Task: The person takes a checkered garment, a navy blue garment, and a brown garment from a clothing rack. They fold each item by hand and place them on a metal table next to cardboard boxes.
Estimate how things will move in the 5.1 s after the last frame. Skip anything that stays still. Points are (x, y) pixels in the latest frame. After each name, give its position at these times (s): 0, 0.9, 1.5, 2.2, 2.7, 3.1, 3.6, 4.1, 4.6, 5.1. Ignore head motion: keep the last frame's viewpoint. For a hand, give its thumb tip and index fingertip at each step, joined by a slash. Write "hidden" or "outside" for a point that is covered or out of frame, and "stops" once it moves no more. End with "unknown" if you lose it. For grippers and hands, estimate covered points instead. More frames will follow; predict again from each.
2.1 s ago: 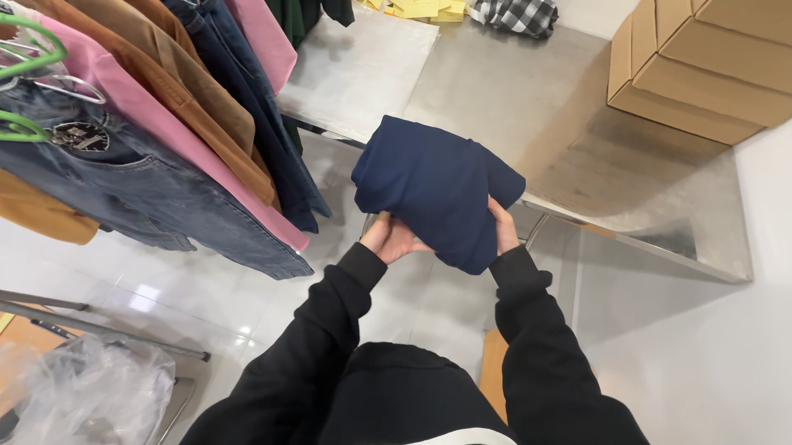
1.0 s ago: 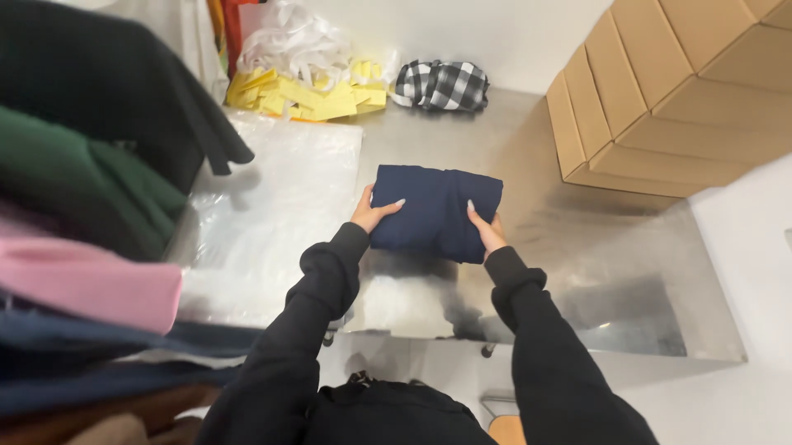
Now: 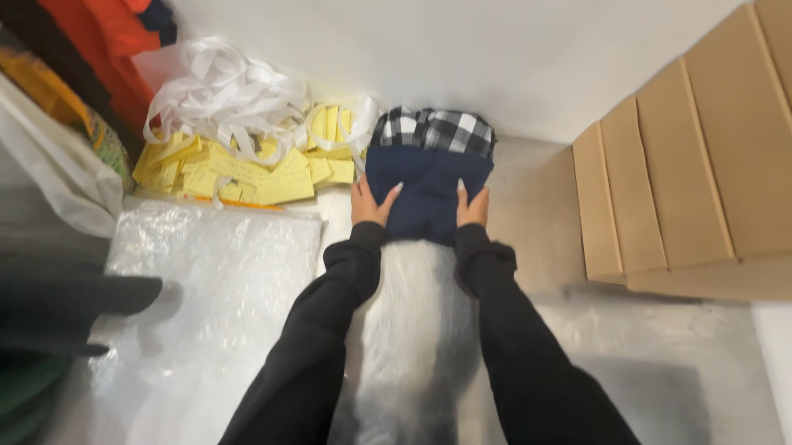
left hand: (399, 187)/(366, 172) (394, 256)/(391, 251) outside outside outside outside unknown
right hand: (463, 182)/(479, 185) (480, 259)/(485, 251) outside outside outside outside unknown

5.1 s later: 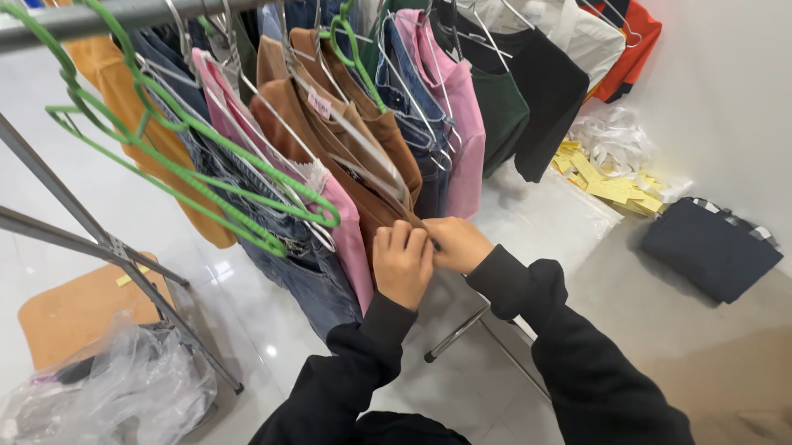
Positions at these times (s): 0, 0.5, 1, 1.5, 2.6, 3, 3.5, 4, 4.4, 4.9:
rust-brown top: (375, 216) (417, 309) (392, 329) (393, 402) outside outside outside outside outside outside
left hand: (426, 235)/(420, 243) (398, 230)/(387, 243) (387, 251)/(377, 265) (420, 372)/(405, 343) outside (407, 444)/outside (509, 410)/(508, 419) outside outside outside
right hand: (427, 253)/(428, 243) (429, 271)/(430, 254) (402, 289)/(405, 272) (431, 368)/(419, 345) outside outside outside outside outside outside/(518, 440)

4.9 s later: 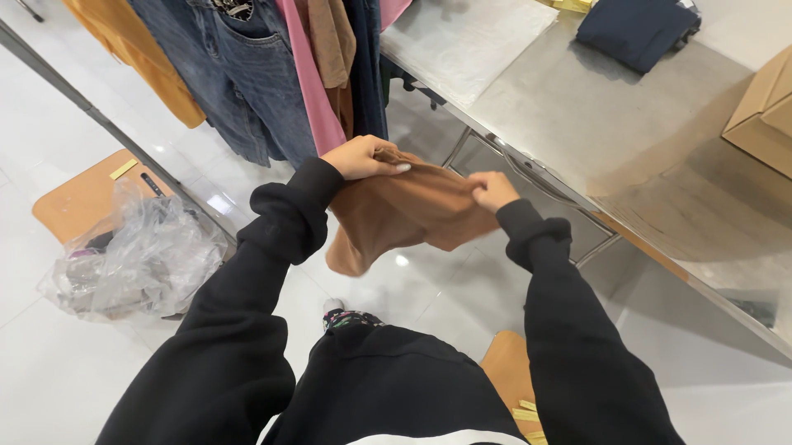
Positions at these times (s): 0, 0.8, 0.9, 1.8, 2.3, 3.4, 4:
rust-brown top: (406, 210) (394, 236) (400, 230) (428, 198) (429, 224) (440, 219) (423, 207)
left hand: (403, 169)/(406, 167) (406, 188)/(414, 179) (398, 177)/(407, 168) (438, 145)/(437, 136) (451, 128)/(422, 131) (445, 158)/(437, 154) (428, 143)/(409, 152)
right hand: (474, 191)/(464, 189) (412, 231)/(422, 227) (439, 210)/(447, 206) (456, 189)/(453, 190) (441, 211)/(433, 200) (540, 154)/(518, 159) (511, 171)/(496, 170)

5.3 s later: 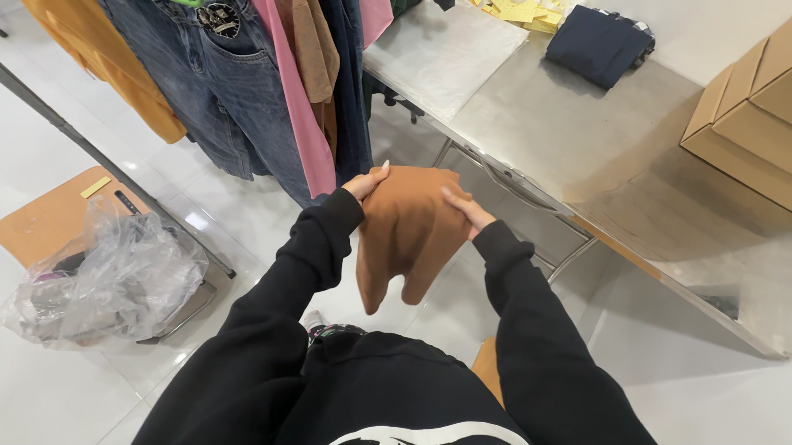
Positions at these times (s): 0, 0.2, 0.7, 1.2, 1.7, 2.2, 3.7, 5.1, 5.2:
rust-brown top: (410, 225) (414, 222) (424, 204) (413, 209) (423, 209) (416, 203) (426, 207) (442, 205) (451, 199)
left hand: (396, 164)/(384, 181) (398, 137)/(388, 158) (409, 181)/(407, 161) (405, 134)/(396, 143) (415, 180)/(393, 175) (391, 183)/(371, 174) (366, 172)/(407, 200) (422, 210)/(383, 191) (419, 210)/(381, 197)
right hand: (438, 190)/(435, 189) (451, 180)/(444, 184) (467, 186)/(458, 191) (452, 191)/(444, 179) (449, 175)/(453, 185) (485, 177)/(479, 178) (457, 179)/(447, 188) (458, 188)/(473, 192) (467, 188)/(482, 194)

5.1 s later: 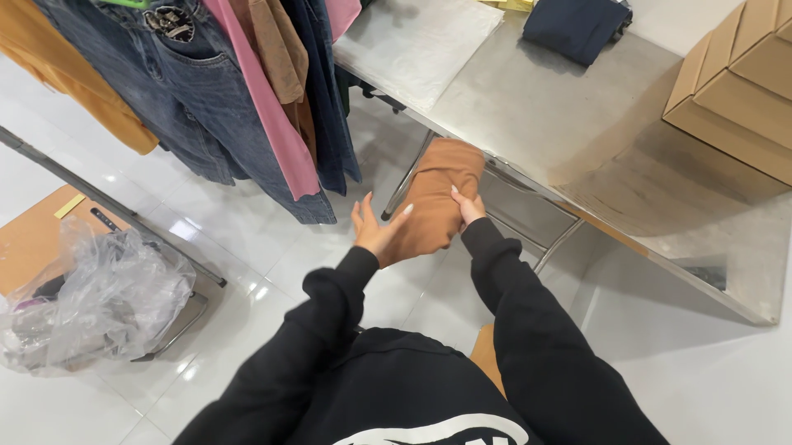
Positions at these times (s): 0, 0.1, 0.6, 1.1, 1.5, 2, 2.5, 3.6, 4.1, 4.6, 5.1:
rust-brown top: (433, 201) (442, 193) (423, 189) (419, 200) (425, 201) (472, 126) (555, 44) (679, 23) (661, 33) (670, 22) (667, 20)
left hand: (413, 211)/(371, 193) (410, 211)/(369, 199) (403, 182)/(371, 183) (419, 195)/(411, 194) (426, 195)/(415, 195) (469, 128)/(451, 121) (546, 58)/(520, 73) (640, 35)/(627, 66) (634, 42)/(609, 71) (630, 81)/(639, 63) (618, 88)/(621, 83)
right hand: (449, 182)/(464, 184) (458, 182)/(473, 185) (438, 190)/(455, 177) (428, 189)/(435, 178) (431, 173)/(429, 172) (472, 110)/(478, 120) (599, 93)/(566, 128) (673, 47)/(672, 73) (662, 64)/(633, 97) (623, 89)/(637, 68) (655, 74)/(655, 71)

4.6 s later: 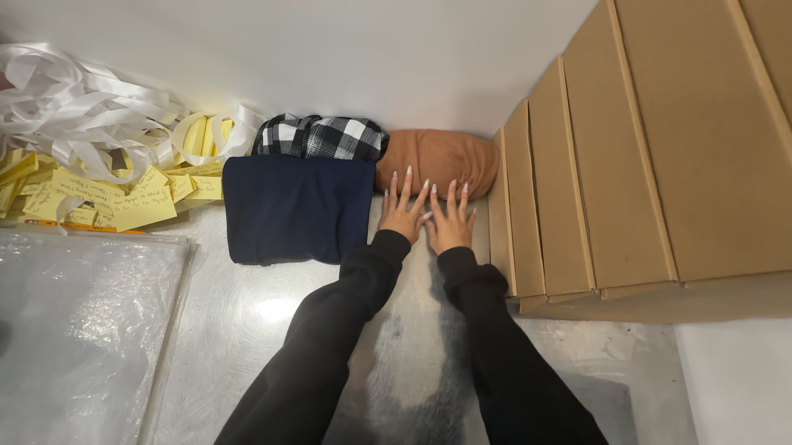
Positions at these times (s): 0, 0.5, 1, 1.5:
rust-brown top: (436, 162) (428, 177) stops
left hand: (430, 213)/(430, 183) (420, 229)/(421, 214) (315, 359)/(330, 341) outside
right hand: (428, 222)/(431, 190) (454, 222)/(453, 209) outside outside

